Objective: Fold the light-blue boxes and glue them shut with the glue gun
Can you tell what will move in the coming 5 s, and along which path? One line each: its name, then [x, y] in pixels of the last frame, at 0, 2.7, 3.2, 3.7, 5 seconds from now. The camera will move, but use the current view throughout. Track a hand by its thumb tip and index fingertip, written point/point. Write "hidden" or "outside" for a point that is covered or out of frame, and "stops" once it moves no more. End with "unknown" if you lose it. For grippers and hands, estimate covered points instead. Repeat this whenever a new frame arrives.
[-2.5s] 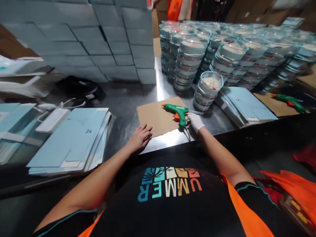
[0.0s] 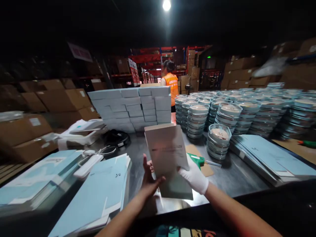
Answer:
green glue gun: [197, 161] hidden [198, 151] hidden [198, 161]
light-blue box: [168, 158] [165, 172] [163, 173] [173, 178] [165, 183]
left hand: [167, 174]/[152, 152] [161, 163]/[154, 155] [156, 162]/[149, 154] [161, 164]/[159, 156] [170, 178]/[169, 163]

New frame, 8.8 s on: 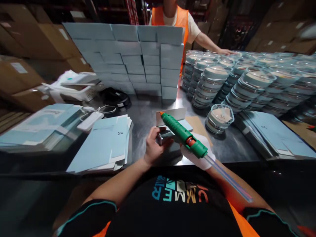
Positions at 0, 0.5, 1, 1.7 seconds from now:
green glue gun: [184, 135] [194, 133] [197, 135] [190, 129]
light-blue box: [172, 137] [170, 135] [169, 138] [175, 145]
left hand: [172, 139]/[166, 130] [169, 137]/[162, 128] [161, 130]/[157, 125] [166, 140]/[162, 131]
right hand: [181, 141]/[183, 145] [190, 138]/[191, 140] [199, 130]/[201, 138] [182, 144]/[182, 130]

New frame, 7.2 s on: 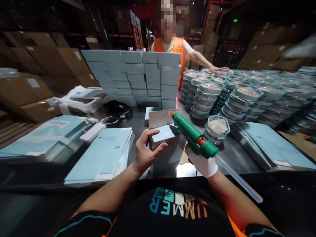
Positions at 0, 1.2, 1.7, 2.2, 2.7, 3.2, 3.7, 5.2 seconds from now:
green glue gun: hidden [196, 156] [196, 156] [196, 156] [196, 156] [196, 156] [196, 156] [174, 146]
light-blue box: [165, 146] [169, 158] [165, 135] [222, 123] [195, 127] [177, 143] [167, 148] [168, 148]
round clear plastic container: [218, 126] [218, 126] [218, 126] [235, 124] [258, 121] hidden hidden hidden
left hand: [166, 142]/[158, 133] [160, 144]/[160, 138] [154, 134]/[151, 116] [198, 142]/[199, 134] [180, 145]/[171, 128] [165, 163]/[157, 150] [161, 159]/[156, 144] [167, 149]/[162, 141]

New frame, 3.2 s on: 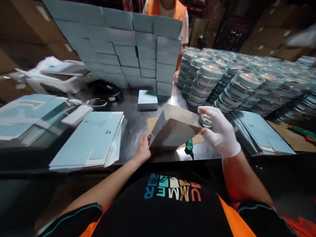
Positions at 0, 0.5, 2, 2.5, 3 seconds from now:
green glue gun: [189, 146] [189, 146] [172, 131] [191, 130] [198, 131]
light-blue box: [174, 128] [164, 132] [164, 133] [161, 134] [167, 138]
left hand: [160, 147]/[152, 135] [156, 143]/[151, 129] [164, 134]/[158, 125] [155, 128]/[150, 122] [161, 137]/[159, 127]
right hand: [197, 131]/[198, 110] [174, 129]/[171, 124] [172, 139]/[175, 143] [191, 127]/[189, 133] unknown

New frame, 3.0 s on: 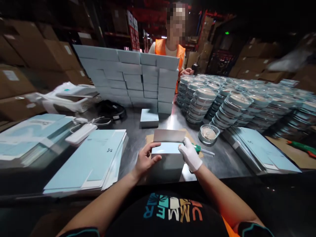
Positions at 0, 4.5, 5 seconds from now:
green glue gun: [197, 149] [174, 145] [192, 140]
light-blue box: [167, 157] [168, 115] [168, 115]
light-blue box: [88, 159] [159, 149] [158, 155]
left hand: [161, 156]/[160, 146] [160, 150]/[153, 139] [152, 145]/[144, 135]

